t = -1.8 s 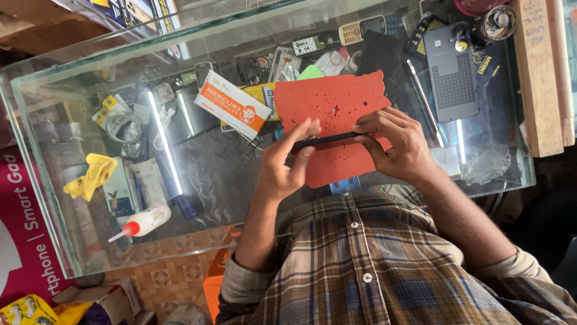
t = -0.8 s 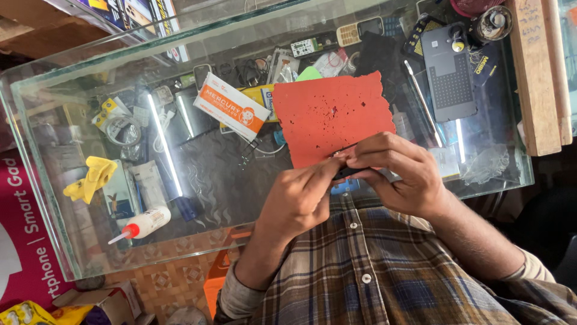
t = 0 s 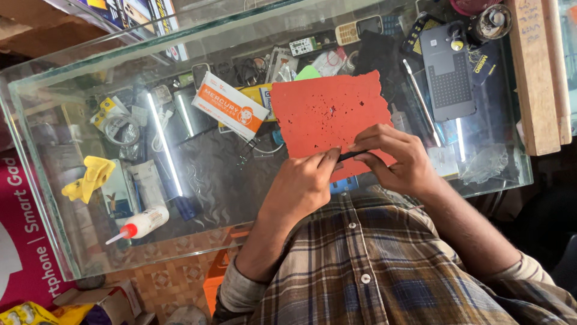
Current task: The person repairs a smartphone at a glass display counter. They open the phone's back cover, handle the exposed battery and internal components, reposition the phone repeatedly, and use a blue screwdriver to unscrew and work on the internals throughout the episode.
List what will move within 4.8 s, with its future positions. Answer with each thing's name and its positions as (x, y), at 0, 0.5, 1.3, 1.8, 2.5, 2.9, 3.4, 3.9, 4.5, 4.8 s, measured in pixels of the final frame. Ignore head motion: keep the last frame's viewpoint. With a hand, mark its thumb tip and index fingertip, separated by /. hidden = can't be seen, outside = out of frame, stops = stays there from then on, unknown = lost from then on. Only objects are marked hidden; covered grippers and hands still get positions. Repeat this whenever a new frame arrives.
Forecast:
opened black smartphone with exposed battery: (344, 156) (341, 144) (353, 162) (359, 167) (352, 152) (339, 136) stops
left hand: (330, 167)/(335, 150) (320, 161)/(321, 148) (322, 183)/(336, 163) (330, 179)/(336, 161) (321, 169)/(330, 150) (336, 164)/(332, 141) (325, 166)/(302, 131) (240, 160)/(237, 157) (241, 170)/(236, 168) (243, 172)/(239, 173)
right hand: (362, 158)/(360, 147) (367, 140)/(366, 131) (354, 175)/(355, 160) (368, 170)/(364, 157) (378, 158)/(376, 144) (379, 146)/(367, 137) (364, 157)/(368, 127) (360, 158)/(364, 120) (360, 157)/(364, 120) (408, 123)/(414, 105)

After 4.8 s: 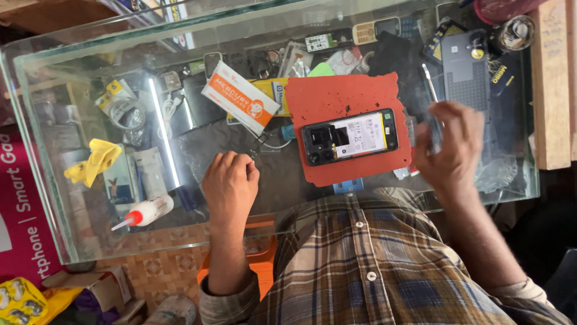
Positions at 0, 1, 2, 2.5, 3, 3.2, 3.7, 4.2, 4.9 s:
blue screwdriver: hidden hidden hidden hidden hidden (420, 137) (384, 172) (364, 178) (345, 162)
left hand: (251, 166)/(247, 167) (295, 168)/(280, 160) (329, 168)/(317, 164) (328, 166)/(316, 164) (328, 167)/(315, 163) (327, 171)/(312, 166) (334, 176)/(314, 172) (340, 178)/(318, 173) (332, 165)/(319, 154)
right hand: (422, 128)/(429, 111) (437, 109)/(450, 100) unknown

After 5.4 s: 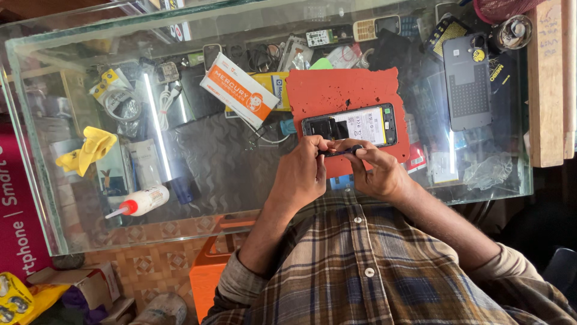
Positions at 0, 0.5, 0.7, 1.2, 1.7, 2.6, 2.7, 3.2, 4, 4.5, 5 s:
blue screwdriver: (343, 151) (337, 149) (337, 150) (340, 150) (341, 148) (341, 148) (336, 147) (345, 148) (354, 151) (340, 138) (336, 133)
left hand: (323, 156)/(320, 144) (295, 151)/(292, 145) (247, 149)/(247, 142) (271, 146)/(266, 142) (274, 147)/(269, 148) (274, 143)/(269, 144) (284, 146)/(279, 144) (313, 149)/(303, 142) (328, 156)/(309, 142) (325, 143)/(312, 129) (318, 141)/(313, 125)
right hand: (348, 155)/(357, 150) (335, 160)/(348, 145) (332, 162)/(347, 147) (332, 157)/(345, 141) (332, 157)/(349, 137) (331, 156)/(349, 140) (334, 158)/(347, 143) (335, 155)/(350, 140) (344, 158)/(378, 150) (342, 141)/(356, 135) (339, 138)/(349, 128)

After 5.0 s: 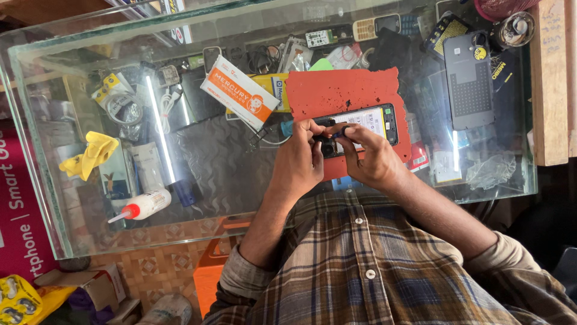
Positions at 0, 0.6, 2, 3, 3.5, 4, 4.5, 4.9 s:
blue screwdriver: (336, 135) (336, 131) (338, 130) (340, 128) (335, 113) stops
left hand: (319, 143)/(313, 127) (239, 137)/(237, 130) (308, 145)/(298, 136) (324, 136)/(307, 126) (314, 135)/(312, 115) (308, 133)/(304, 115) (245, 125)/(243, 119) (252, 118)/(247, 118)
right hand: (340, 139)/(349, 130) (330, 138)/(345, 123) (333, 137)/(348, 121) (340, 132)/(354, 126) (339, 118)/(348, 107) (328, 123)/(343, 103) (325, 125)/(340, 102) (327, 119)/(346, 101)

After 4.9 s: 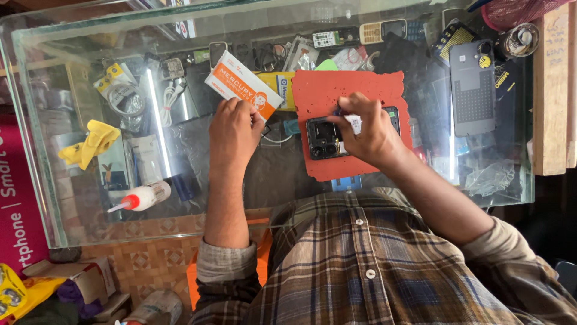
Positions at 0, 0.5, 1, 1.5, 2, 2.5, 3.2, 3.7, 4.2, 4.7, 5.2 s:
blue screwdriver: (338, 112) (340, 113) (342, 112) (339, 114) (347, 131) (341, 133) (324, 131) (321, 125) (317, 123) stops
left hand: (256, 115)/(251, 114) (301, 134)/(296, 132) (310, 144)/(294, 139) (311, 143)/(293, 139) (317, 145)/(295, 142) (317, 143)/(293, 140) (297, 148)/(295, 132) (292, 149)/(295, 123) (254, 143)/(250, 129) (239, 139)/(236, 135) (252, 150)/(247, 149)
right hand: (331, 119)/(351, 102) (334, 122)/(355, 106) (332, 119)/(354, 103) (334, 121)/(350, 107) (336, 139)/(367, 124) (331, 142)/(359, 127) (327, 135)/(332, 130) (325, 132)/(327, 125) (311, 130)/(325, 113) (314, 128)/(328, 109) (312, 129)/(320, 108)

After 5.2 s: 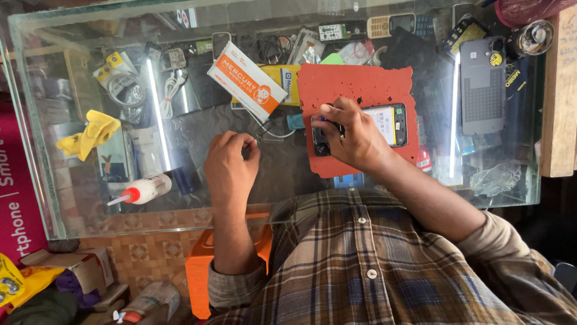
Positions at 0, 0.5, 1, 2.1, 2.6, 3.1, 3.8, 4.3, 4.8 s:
blue screwdriver: (322, 117) (319, 118) (319, 119) (359, 158) (354, 160) (329, 145) (323, 141) stops
left hand: (254, 144)/(250, 144) (252, 143)/(248, 138) (254, 134)/(250, 135) (324, 164)/(302, 154) (323, 163)/(299, 155) (318, 149)/(298, 139) (306, 148)/(298, 137) (274, 142)/(266, 135) (245, 144)/(241, 141)
right hand: (316, 124)/(327, 103) (317, 126)/(325, 107) (318, 126)/(323, 108) (345, 165)/(389, 151) (343, 166)/(385, 157) (333, 151)/(337, 138) (329, 142)/(329, 132) (312, 145)/(326, 125) (315, 143)/(323, 121)

